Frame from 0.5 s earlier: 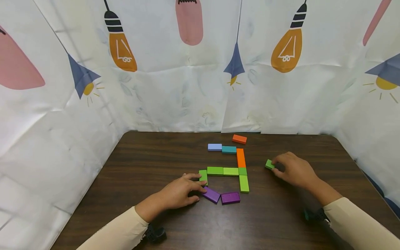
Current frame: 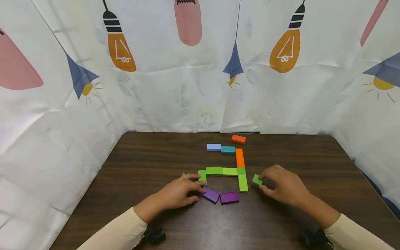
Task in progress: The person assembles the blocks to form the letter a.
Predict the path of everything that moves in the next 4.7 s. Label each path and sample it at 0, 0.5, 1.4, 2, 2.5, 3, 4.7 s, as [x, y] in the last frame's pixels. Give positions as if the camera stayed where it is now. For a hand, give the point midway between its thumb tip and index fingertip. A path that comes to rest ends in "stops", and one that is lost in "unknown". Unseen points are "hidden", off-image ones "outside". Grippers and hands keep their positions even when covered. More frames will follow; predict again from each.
small green cube block: [258, 181] [247, 195] [244, 199] stops
right hand: [255, 186] [246, 201] [242, 206] [241, 205] [235, 203] [227, 202] [242, 143]

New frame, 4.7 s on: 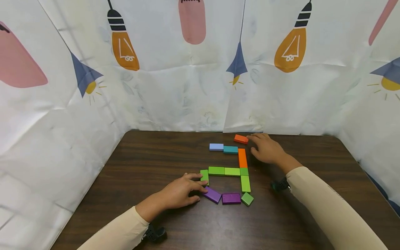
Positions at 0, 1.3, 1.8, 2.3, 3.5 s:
red-orange rectangular block: [241, 140] [260, 148] [267, 160] [267, 175] hidden
right hand: [245, 143] [259, 153] [266, 167] [267, 183] unknown

